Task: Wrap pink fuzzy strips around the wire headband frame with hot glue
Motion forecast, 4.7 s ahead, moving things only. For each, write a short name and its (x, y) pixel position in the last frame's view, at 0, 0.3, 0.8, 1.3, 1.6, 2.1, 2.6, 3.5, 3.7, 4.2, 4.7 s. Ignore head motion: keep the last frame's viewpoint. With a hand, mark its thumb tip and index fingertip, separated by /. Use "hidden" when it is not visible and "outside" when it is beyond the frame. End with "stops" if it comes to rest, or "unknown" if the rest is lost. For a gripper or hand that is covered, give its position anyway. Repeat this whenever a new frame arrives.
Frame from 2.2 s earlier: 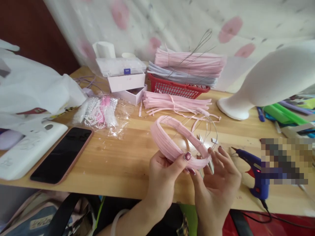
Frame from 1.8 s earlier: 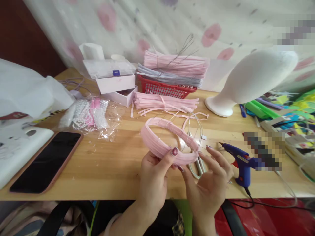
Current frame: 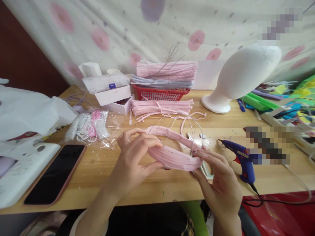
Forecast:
pink-wrapped wire headband frame: (173, 147) (173, 147) (173, 146) (173, 144) (180, 144) (178, 143) (176, 146) (169, 149) (167, 149) (165, 150) (164, 151)
left hand: (165, 158)/(162, 148) (165, 158)/(163, 149) (165, 156)/(164, 146) (135, 142)/(141, 136) (155, 146)/(155, 125) (160, 146)/(164, 128) (161, 134)/(161, 137) (159, 156)/(164, 159) (157, 159)/(161, 162) (152, 161)/(158, 162) (153, 162)/(158, 164)
right hand: (192, 166)/(199, 155) (192, 166)/(200, 155) (192, 166)/(198, 154) (194, 165)/(196, 157) (199, 165)/(200, 156) (200, 164)/(201, 155) (198, 165)/(196, 160) (184, 168)/(180, 165) (182, 170)/(177, 166) (179, 170)/(173, 167) (178, 171)/(172, 169)

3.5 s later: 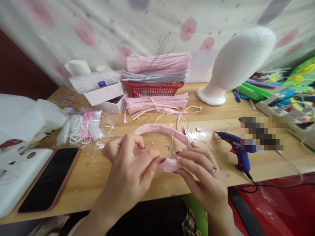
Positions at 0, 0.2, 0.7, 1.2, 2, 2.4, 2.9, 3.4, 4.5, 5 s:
pink-wrapped wire headband frame: (163, 146) (162, 146) (160, 147) (159, 147) (162, 149) (160, 152) (159, 151) (160, 150) (165, 150) (165, 149)
left hand: (154, 154)/(159, 156) (152, 157)/(156, 159) (148, 158)/(153, 160) (148, 159)/(153, 162) (152, 161)/(155, 165) (149, 164)/(154, 166) (146, 165)/(152, 165) (147, 164)/(153, 164) (151, 173)/(152, 175) (149, 169)/(151, 176)
right hand: (180, 163)/(175, 160) (178, 165)/(172, 162) (175, 165)/(168, 164) (174, 166)/(167, 165) (176, 169)/(170, 167) (176, 171)/(168, 169) (174, 170)/(166, 169) (173, 170)/(165, 170) unknown

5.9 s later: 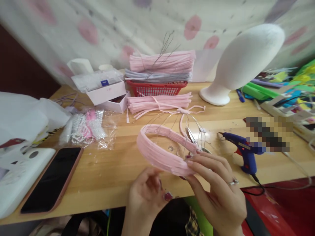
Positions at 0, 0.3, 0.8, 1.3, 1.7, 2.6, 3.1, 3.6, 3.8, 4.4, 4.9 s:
pink-wrapped wire headband frame: (168, 148) (168, 157) (165, 157) (170, 155) (169, 155) (166, 153) (165, 152) (162, 151) stops
left hand: (169, 186)/(164, 178) (170, 169)/(172, 161) (173, 169)/(172, 165) (169, 163)/(170, 158) (167, 165)/(165, 166) (162, 167)/(162, 168) (160, 166)/(158, 168) (159, 167)/(158, 168) (159, 168)/(158, 167) (158, 171)/(156, 171) (159, 173)/(157, 172)
right hand: (190, 168)/(185, 165) (190, 178)/(185, 178) (185, 180)/(179, 182) (183, 179)/(176, 179) (182, 178)/(172, 179) (176, 177)/(168, 176) (174, 177)/(166, 175) (173, 176)/(164, 174) (172, 177)/(165, 175) stops

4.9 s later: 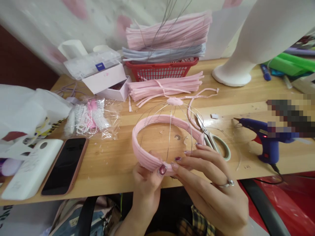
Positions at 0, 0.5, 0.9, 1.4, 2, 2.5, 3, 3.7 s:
pink-wrapped wire headband frame: (168, 142) (168, 142) (169, 141) (169, 140) (170, 140) (172, 142) (174, 136) (163, 133)
left hand: (165, 164)/(163, 163) (167, 163)/(163, 161) (166, 160)/(165, 159) (166, 158)/(163, 157) (165, 158)/(163, 159) (159, 163)/(161, 153) (123, 161)/(127, 154) (145, 159)/(138, 165)
right hand: (179, 169)/(172, 168) (181, 170)/(173, 168) (180, 167)/(171, 165) (179, 167)/(171, 165) (180, 167)/(174, 165) (188, 167)/(178, 167) (180, 161)/(173, 160) (166, 164)/(159, 165)

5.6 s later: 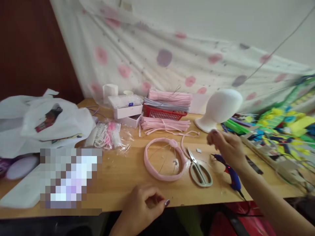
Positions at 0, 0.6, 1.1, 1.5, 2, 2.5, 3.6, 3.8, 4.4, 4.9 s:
single pink fuzzy strip: hidden (157, 121) (169, 117) (195, 193) (229, 228) (228, 210) (198, 186) (195, 184) (199, 183) (203, 179)
left hand: (165, 200)/(164, 208) (154, 188)/(159, 190) unknown
right hand: (211, 129)/(212, 146) (164, 126)/(164, 123) (182, 128)/(181, 126) (196, 188)/(193, 188) (196, 233)/(187, 219) (207, 207)/(199, 209) (182, 194)/(179, 195) (180, 194)/(183, 198) (186, 183)/(197, 200) (187, 180)/(199, 198)

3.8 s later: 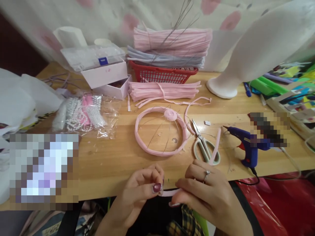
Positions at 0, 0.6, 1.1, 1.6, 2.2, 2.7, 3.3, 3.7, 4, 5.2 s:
single pink fuzzy strip: (197, 182) (204, 176) (210, 170) (210, 169) (205, 178) (176, 200) (183, 198) (194, 194) (192, 191) (188, 181)
left hand: (164, 185)/(161, 192) (173, 193)/(170, 198) (177, 194)/(171, 197) (177, 190)/(174, 191) (166, 189)/(164, 194) (132, 158)/(132, 165) (135, 178)/(132, 174) (168, 191)/(164, 191) (163, 180)/(157, 185) (161, 180)/(166, 184)
right hand: (173, 195)/(179, 191) (184, 174)/(197, 195) (186, 171)/(200, 193) (186, 170)/(199, 191) (186, 182)/(198, 197) (163, 195)/(168, 205) (186, 202)/(184, 208) (181, 190)/(176, 194) (181, 186)/(174, 197) (180, 179)/(176, 188)

